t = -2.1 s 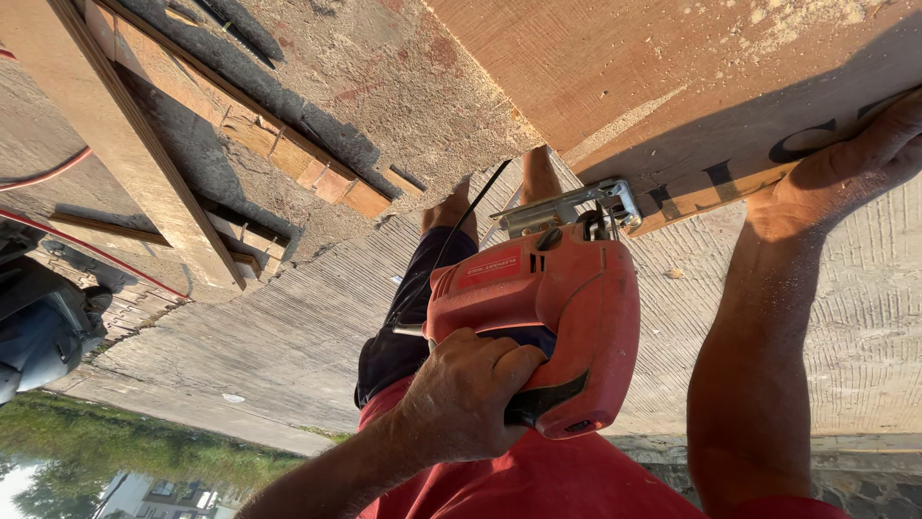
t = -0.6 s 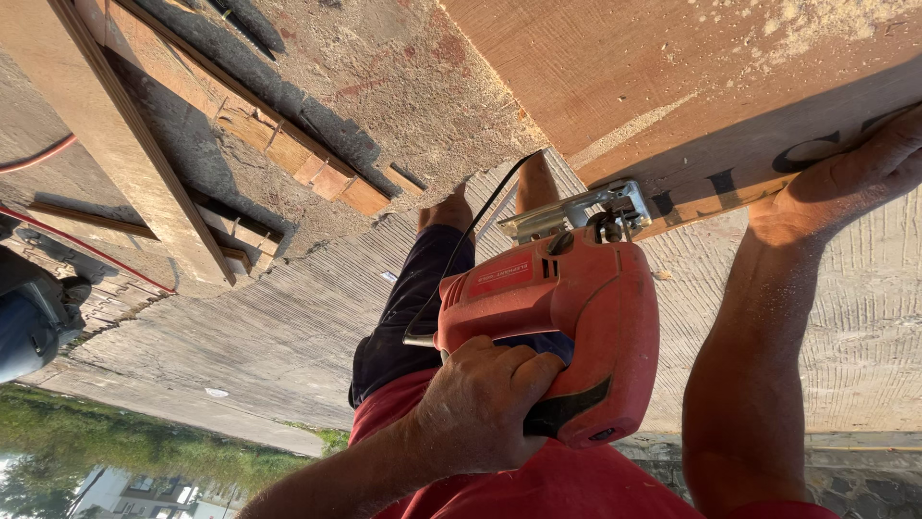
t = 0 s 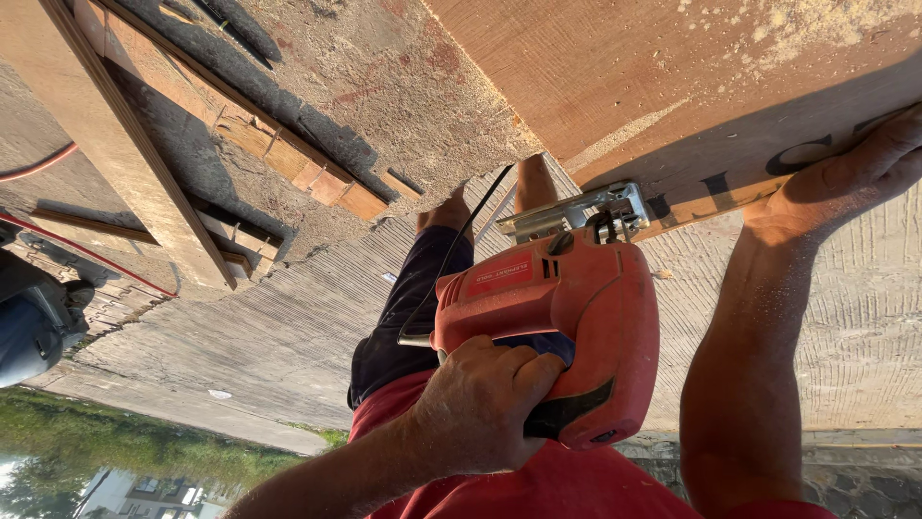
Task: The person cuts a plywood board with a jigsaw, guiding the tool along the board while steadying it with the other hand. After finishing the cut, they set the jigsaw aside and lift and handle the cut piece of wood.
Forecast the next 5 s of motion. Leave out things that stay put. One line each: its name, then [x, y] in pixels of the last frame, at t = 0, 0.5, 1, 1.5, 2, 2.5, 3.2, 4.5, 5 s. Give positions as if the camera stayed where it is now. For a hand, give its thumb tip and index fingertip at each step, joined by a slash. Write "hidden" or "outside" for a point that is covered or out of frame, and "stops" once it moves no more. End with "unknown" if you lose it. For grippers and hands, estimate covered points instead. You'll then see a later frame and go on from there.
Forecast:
red electric jigsaw: [562, 317] [564, 316] [567, 314] [572, 315] [578, 313] [586, 315] [593, 313] [611, 312] [622, 313]
left hand: [560, 427]/[554, 366] [567, 434]/[558, 365] [564, 432]/[560, 364] [571, 428]/[568, 367] [572, 435]/[572, 373] [581, 435]/[580, 376] [590, 439]/[591, 372] [610, 441]/[609, 376] [626, 448]/[618, 379]
right hand: [908, 134]/[877, 76] [891, 139]/[889, 76] [724, 149]/outside [717, 153]/[917, 100] [708, 155]/outside [722, 146]/outside [729, 141]/outside [765, 134]/outside [746, 142]/outside

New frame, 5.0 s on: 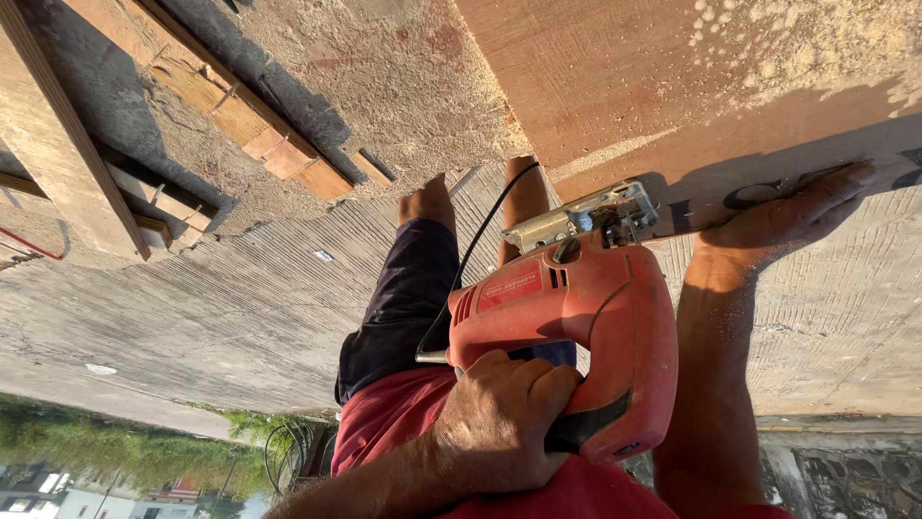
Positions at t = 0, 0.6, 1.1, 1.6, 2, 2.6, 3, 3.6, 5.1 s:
red electric jigsaw: [576, 320] [582, 320] [593, 319] [607, 319] [605, 309] [586, 307] [584, 301] [542, 304] [482, 261]
left hand: [568, 447]/[568, 383] [586, 440]/[578, 383] [593, 435]/[585, 386] [622, 440]/[596, 382] [620, 419]/[599, 374] [603, 416]/[578, 366] [594, 413]/[572, 361] [535, 401]/[529, 346] [414, 366]/[443, 306]
right hand: [698, 173]/[879, 156] [737, 175]/[863, 170] [875, 180]/[867, 118] [883, 173]/[867, 111] [875, 162]/[863, 110] [842, 165]/[817, 121] [824, 165]/[806, 126] [805, 160]/[793, 123] [707, 117]/[705, 112]

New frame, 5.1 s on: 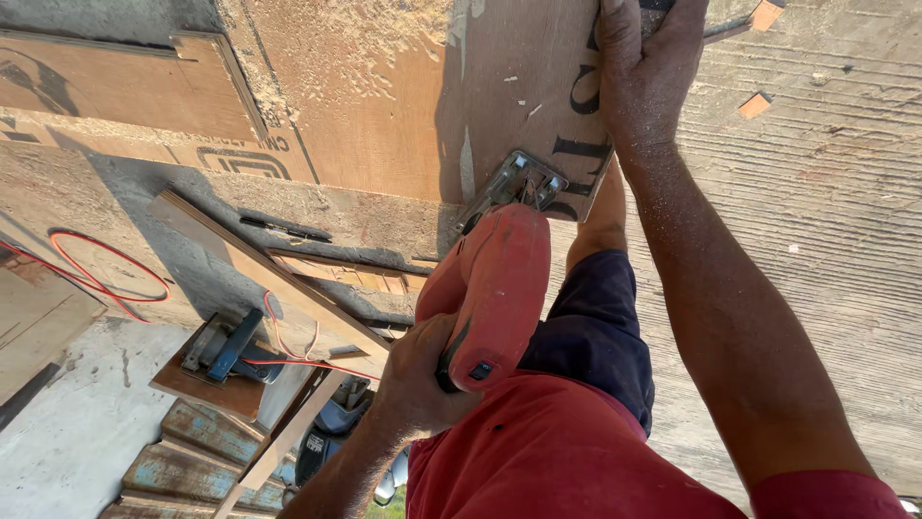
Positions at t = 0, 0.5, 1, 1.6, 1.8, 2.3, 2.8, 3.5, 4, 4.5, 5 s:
red electric jigsaw: [493, 281] [488, 281] [482, 280] [478, 277] [480, 281] [484, 282] [477, 278] [470, 268] [466, 264] [462, 258] [460, 258]
left hand: [482, 378]/[468, 327] [487, 378]/[466, 335] [480, 386]/[461, 320] [476, 388]/[462, 325] [478, 388]/[465, 325] [478, 398]/[475, 332] [476, 396]/[472, 334] [450, 369]/[452, 332] [441, 364]/[444, 333] [442, 356]/[444, 320] [453, 365]/[443, 323]
right hand: [613, 17]/outside [609, 20]/[621, 24] [616, 30]/[633, 21] [619, 16]/outside [626, 23]/outside [646, 31]/outside [650, 33]/outside [645, 27]/outside [645, 28]/outside [639, 20]/outside [634, 22]/outside

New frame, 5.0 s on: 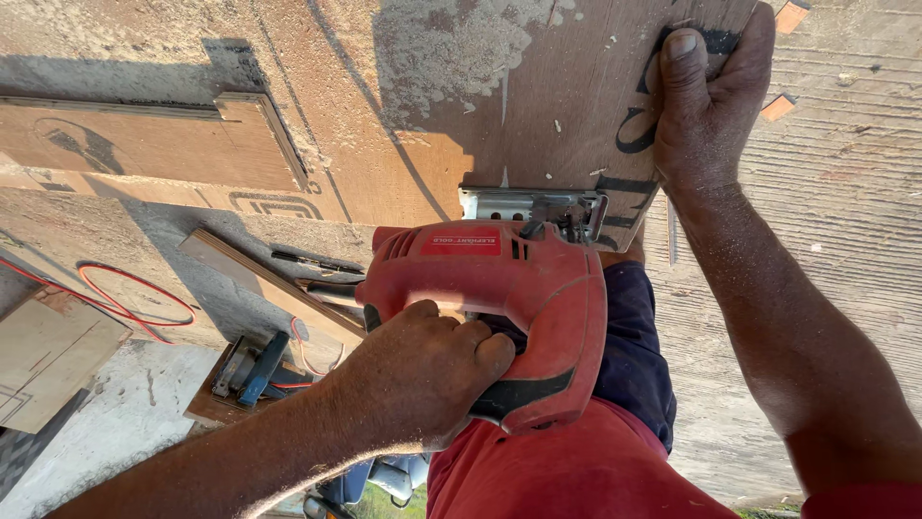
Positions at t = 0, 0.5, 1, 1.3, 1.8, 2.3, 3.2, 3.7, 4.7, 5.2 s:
red electric jigsaw: [498, 293] [498, 290] [495, 290] [496, 291] [495, 288] [493, 284] [492, 281] [495, 282] [505, 347] [497, 290]
left hand: [497, 403]/[485, 360] [487, 404]/[475, 370] [471, 395]/[471, 367] [474, 398]/[472, 372] [461, 396]/[472, 368] [465, 391]/[469, 367] [470, 385]/[485, 350] [471, 386]/[481, 356] [473, 473]/[494, 399] [467, 397]/[488, 330]
right hand: [678, 53]/[700, 10] [676, 52]/[698, 12] [677, 50]/[699, 17] [677, 53]/[697, 25] [672, 52]/[691, 22] [664, 51]/[686, 24] [654, 49]/[673, 22] [652, 50]/[671, 19] [653, 7]/outside outside/[643, 4]

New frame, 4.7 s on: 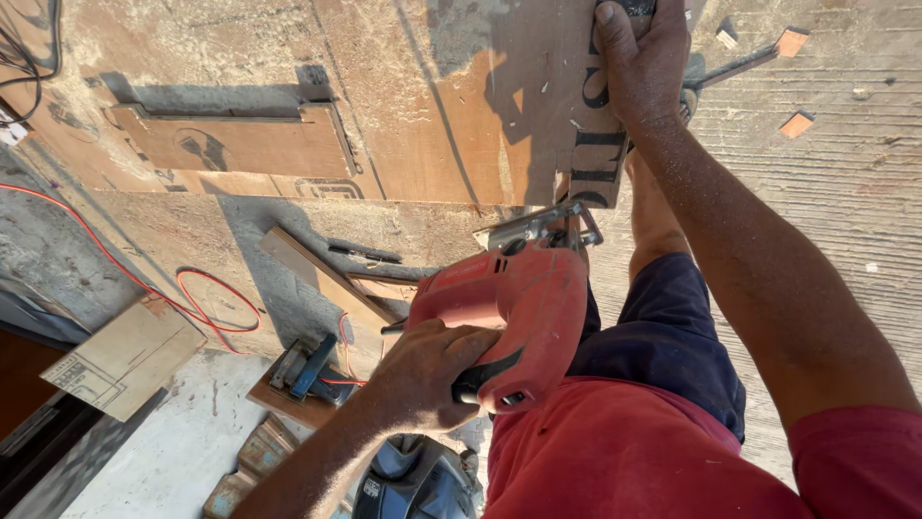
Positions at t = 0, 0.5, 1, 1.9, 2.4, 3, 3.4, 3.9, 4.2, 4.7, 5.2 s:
red electric jigsaw: [511, 301] [504, 253] [512, 241] [368, 337] [354, 257] [362, 266] stops
notched plywood strip with printed logo: [230, 144] [230, 144] [230, 144] [230, 144] [230, 144] [230, 144] [230, 144] [230, 144] [230, 144] [234, 152] [242, 129]
left hand: [483, 407]/[498, 334] [478, 340]/[492, 276] [486, 322]/[505, 268] [432, 366]/[392, 346] [405, 230]/[367, 220] [481, 285]/[461, 266] [571, 315]/[558, 296] [586, 293]/[565, 269] [487, 232]/[462, 206] [287, 108]/[271, 144] [318, 97]/[270, 158]
right hand: [608, 22]/outside [601, 12]/[615, 28] [597, 1]/outside [600, 111]/[581, 83] [595, 121]/[565, 74] [566, 76]/[533, 75] [734, 180]/[720, 139] [916, 188]/outside [832, 216]/[840, 171] outside outside

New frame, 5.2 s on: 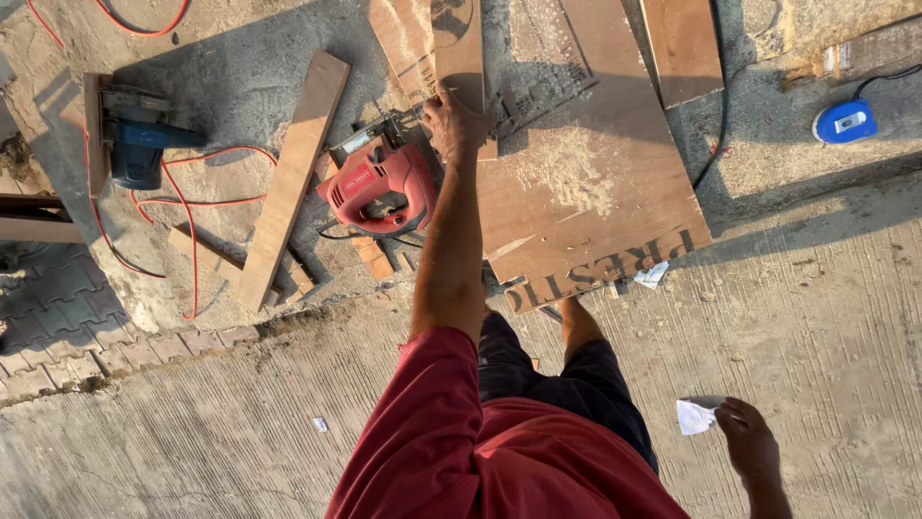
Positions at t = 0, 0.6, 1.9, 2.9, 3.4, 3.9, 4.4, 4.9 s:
notched plywood strip with printed logo: [458, 50] [457, 108] [469, 104] stops
plain rectangular plywood plank: [683, 46] [683, 46] [683, 46] [683, 46] [683, 46] outside outside [528, 162]
left hand: [499, 107]/[431, 69] [469, 110]/[428, 59] outside [424, 416]/[423, 389] [392, 342]/[383, 321] [467, 399]/[462, 384] [473, 389]/[465, 371] [488, 331]/[483, 317]
right hand: [713, 405]/[721, 392] [698, 361]/[710, 344] [570, 376]/[582, 357] [639, 428]/[657, 413] [636, 293]/[650, 271] [656, 62]/[703, 3] [668, 61]/outside [633, 209]/[610, 163]

